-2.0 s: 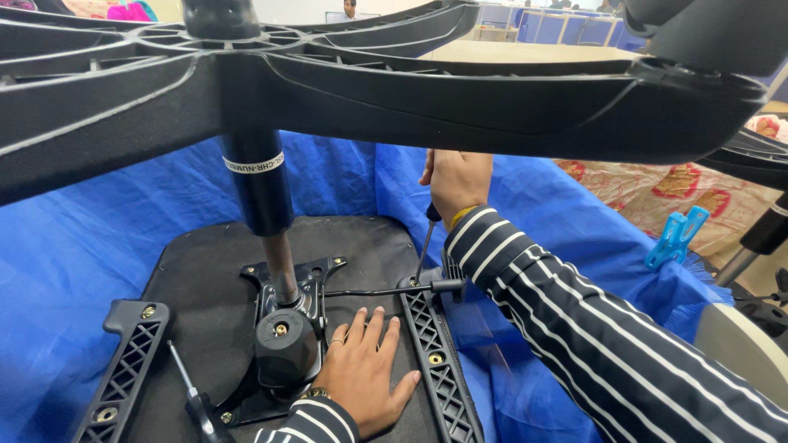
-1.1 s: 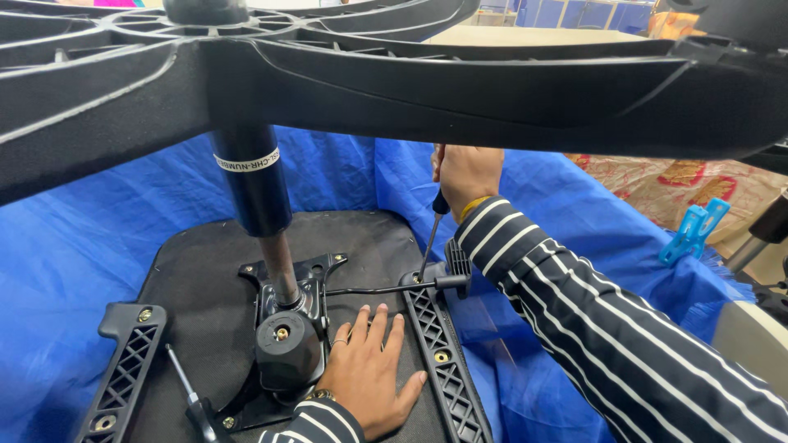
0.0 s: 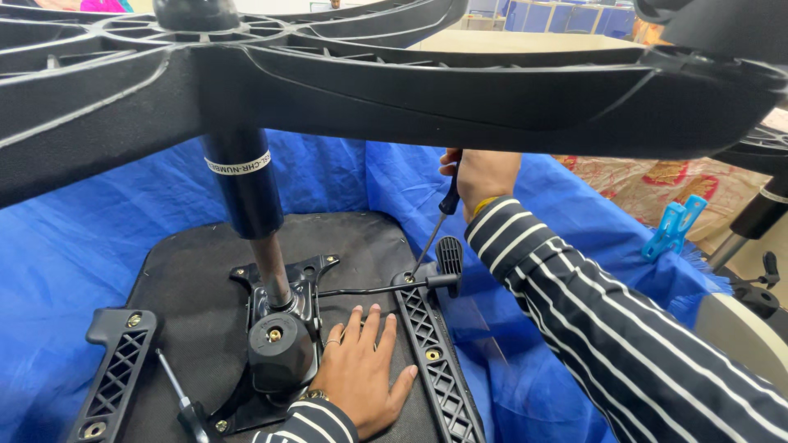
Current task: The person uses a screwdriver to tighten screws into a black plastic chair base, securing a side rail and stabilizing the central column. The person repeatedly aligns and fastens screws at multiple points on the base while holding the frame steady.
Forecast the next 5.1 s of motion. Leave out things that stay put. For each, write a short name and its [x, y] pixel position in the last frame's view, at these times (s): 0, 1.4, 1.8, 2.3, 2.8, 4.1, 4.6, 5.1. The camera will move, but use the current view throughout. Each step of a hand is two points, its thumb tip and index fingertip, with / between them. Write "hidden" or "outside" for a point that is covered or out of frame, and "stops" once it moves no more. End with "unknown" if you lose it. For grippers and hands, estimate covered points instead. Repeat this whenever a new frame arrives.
black-handled screwdriver: [448, 206] [415, 203] [428, 211] [437, 220] [433, 215] [427, 210] [420, 215] [433, 217]
right hand: [465, 124]/[455, 146] [400, 126]/[402, 148] [427, 126]/[423, 154] [444, 136]/[438, 153] [430, 133]/[426, 149] [417, 131]/[416, 154] [409, 144]/[418, 175] [436, 133]/[432, 141]

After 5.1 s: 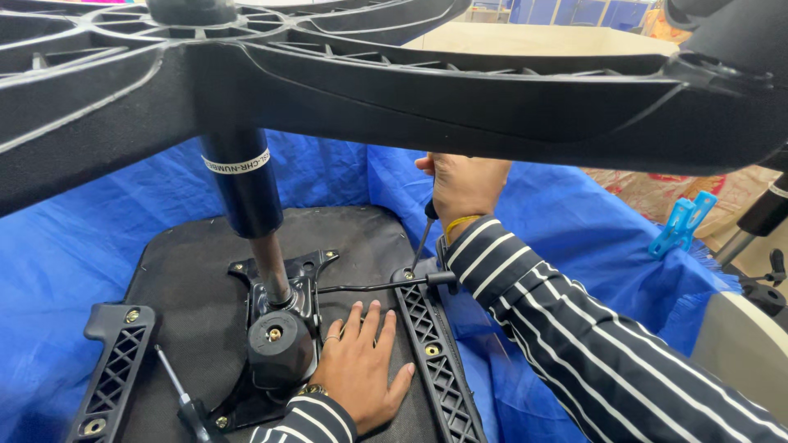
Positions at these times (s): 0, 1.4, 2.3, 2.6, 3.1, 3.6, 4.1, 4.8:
black-handled screwdriver: [431, 213] [416, 214] [414, 215] [421, 219] [420, 220] [406, 214] [397, 220] [406, 215]
black star chair base with central column: [219, 86] [219, 86] [213, 83] [227, 70] [220, 65] [219, 69] [225, 67] [228, 69]
left hand: [409, 369]/[388, 309] [397, 370]/[390, 319] [291, 224]/[279, 247] [296, 223]/[287, 253] [292, 219]/[284, 245] stops
right hand: [434, 127]/[430, 135] [413, 132]/[408, 159] [407, 122]/[408, 157] [414, 120]/[414, 151] [414, 114]/[416, 154] [385, 115]/[396, 148] [367, 123]/[382, 162] [396, 107]/[389, 144]

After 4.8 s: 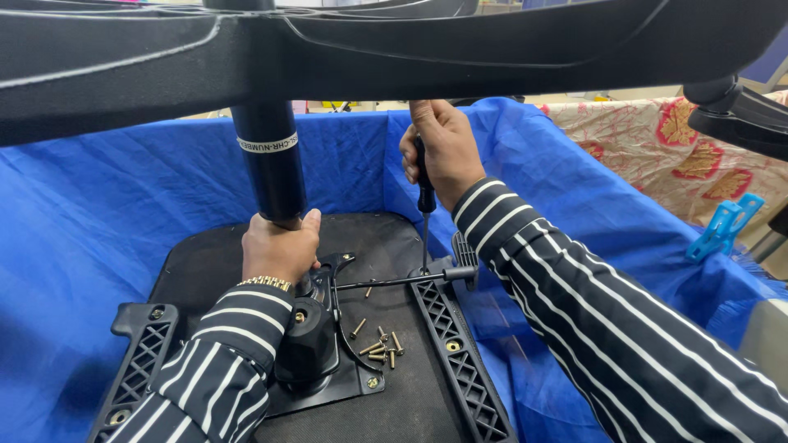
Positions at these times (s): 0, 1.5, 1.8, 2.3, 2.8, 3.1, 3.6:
black-handled screwdriver: [426, 201] [455, 207] [452, 208] [438, 206] [440, 211] [434, 214] [433, 205]
right hand: [415, 93]/[408, 132] [482, 94]/[467, 141] [477, 95]/[463, 142] [451, 95]/[440, 141] [463, 90]/[453, 144] [436, 101]/[434, 153] [424, 96]/[427, 142]

